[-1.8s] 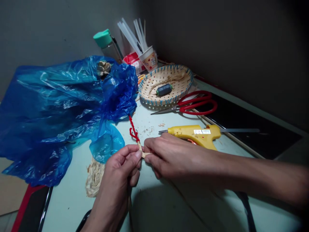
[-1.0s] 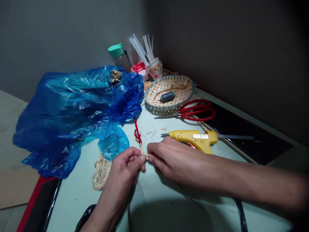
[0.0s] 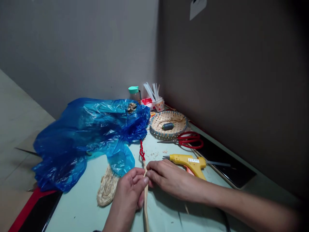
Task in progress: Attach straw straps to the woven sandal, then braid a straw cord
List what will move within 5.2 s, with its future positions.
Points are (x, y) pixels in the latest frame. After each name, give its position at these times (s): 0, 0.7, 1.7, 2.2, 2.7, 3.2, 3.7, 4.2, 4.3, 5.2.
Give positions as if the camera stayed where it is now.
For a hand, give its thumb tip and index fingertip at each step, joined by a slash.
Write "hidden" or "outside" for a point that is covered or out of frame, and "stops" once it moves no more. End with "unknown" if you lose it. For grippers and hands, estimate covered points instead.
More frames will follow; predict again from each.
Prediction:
braided straw cord: (145, 174) (150, 171) (152, 180) (149, 183) (149, 180) (152, 179) (151, 176) (151, 182) (150, 181) (148, 180)
left hand: (153, 175)/(148, 176) (155, 200)/(163, 185) (152, 174)/(150, 182) (152, 175)/(150, 180) (153, 179)/(150, 181) (155, 197)/(162, 194) (146, 172)/(148, 176) (154, 177)/(152, 188) (154, 178)/(151, 193) (153, 178)/(152, 180)
right hand: (148, 171)/(153, 182) (153, 176)/(149, 186) (157, 177)/(164, 186) (159, 212)/(155, 205) (149, 176)/(154, 188) (153, 178)/(158, 190) (151, 181)/(153, 196) (156, 181)/(160, 189) (156, 184)/(162, 191) (149, 178)/(153, 188)

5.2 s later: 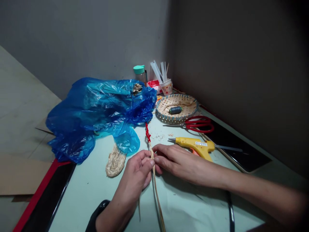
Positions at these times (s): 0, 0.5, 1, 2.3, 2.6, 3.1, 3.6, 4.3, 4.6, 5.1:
braided straw cord: (153, 158) (152, 162) (154, 161) (152, 169) (151, 168) (155, 166) (157, 167) (155, 171) (155, 168) (152, 171)
left hand: (158, 157)/(157, 158) (154, 162)/(153, 163) (155, 187)/(166, 183) (157, 166)/(159, 171) (157, 166)/(156, 166) (150, 175)/(152, 188) (166, 190)/(167, 192) (158, 167)/(153, 172) (160, 169)/(153, 175) (157, 172)/(151, 171)
right hand: (154, 157)/(157, 165) (152, 160)/(161, 174) (153, 164)/(156, 176) (158, 178)/(155, 177) (152, 162)/(153, 170) (155, 164)/(158, 173) (154, 167)/(157, 173) (159, 169)/(161, 178) (161, 176)/(163, 184) (156, 167)/(155, 170)

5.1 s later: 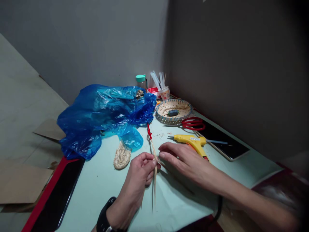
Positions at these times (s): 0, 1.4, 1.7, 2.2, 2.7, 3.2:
braided straw cord: (155, 159) (163, 159) (162, 162) (160, 161) (158, 163) (160, 160)
left hand: (160, 159)/(155, 160) (166, 157)/(163, 163) (165, 158)/(161, 169) (163, 159)/(160, 164) (160, 167)/(158, 170) (164, 182)/(170, 174)
right hand: (159, 156)/(158, 159) (164, 160)/(161, 157) (173, 167)/(173, 172) (166, 161)/(163, 158) (158, 162)/(166, 173) (160, 163)/(171, 174)

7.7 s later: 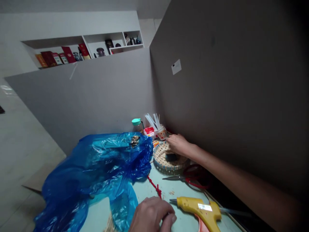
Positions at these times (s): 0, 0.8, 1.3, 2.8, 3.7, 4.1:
bunch of dried corn husks: hidden (135, 142) (136, 140) (138, 143) (168, 135) (153, 148)
right hand: (166, 148)/(166, 143) (136, 142)/(136, 138) (136, 140)/(136, 137) (142, 148)/(141, 144) (171, 130)/(170, 129) (159, 154)/(159, 153)

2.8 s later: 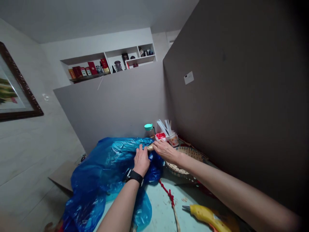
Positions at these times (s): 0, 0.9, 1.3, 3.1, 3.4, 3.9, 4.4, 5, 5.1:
bunch of dried corn husks: (151, 148) (180, 141) (166, 153) (175, 158) (165, 162) (140, 153) (138, 165) (147, 171) (146, 172)
right hand: (154, 153)/(153, 148) (183, 137)/(183, 136) (171, 160)/(171, 159) (167, 154)/(167, 153) (157, 160)/(158, 160) (143, 159)/(144, 161) (134, 159)/(133, 161) (140, 164)/(139, 167) (138, 165)/(137, 169)

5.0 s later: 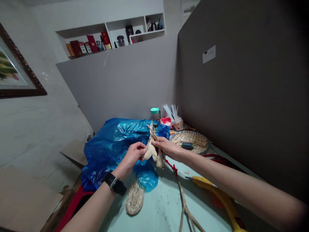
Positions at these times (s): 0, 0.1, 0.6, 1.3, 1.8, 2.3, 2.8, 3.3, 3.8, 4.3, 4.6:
bunch of dried corn husks: (156, 147) (156, 148) (155, 147) (186, 142) (195, 132) (214, 140) (230, 155) stops
single dried corn husk: (149, 151) (148, 152) (146, 150) (162, 144) (179, 146) (186, 157) (193, 164) (196, 171) (189, 169) stops
left hand: (149, 146)/(149, 145) (148, 147)/(148, 146) (150, 156)/(145, 155) (169, 147)/(163, 139) (183, 150)/(178, 140) (190, 162)/(187, 156) (201, 164)/(196, 159) (199, 164)/(193, 162) (191, 165)/(186, 167) (188, 165)/(180, 168) (185, 163)/(180, 166)
right hand: (148, 141)/(147, 144) (147, 142)/(146, 146) (143, 146)/(145, 150) (173, 136)/(171, 137) (183, 132)/(184, 132) (207, 146)/(207, 142) (195, 160)/(196, 165) (200, 162)/(200, 163) (189, 163)/(192, 163) (186, 165)/(188, 163) (191, 172)/(190, 165)

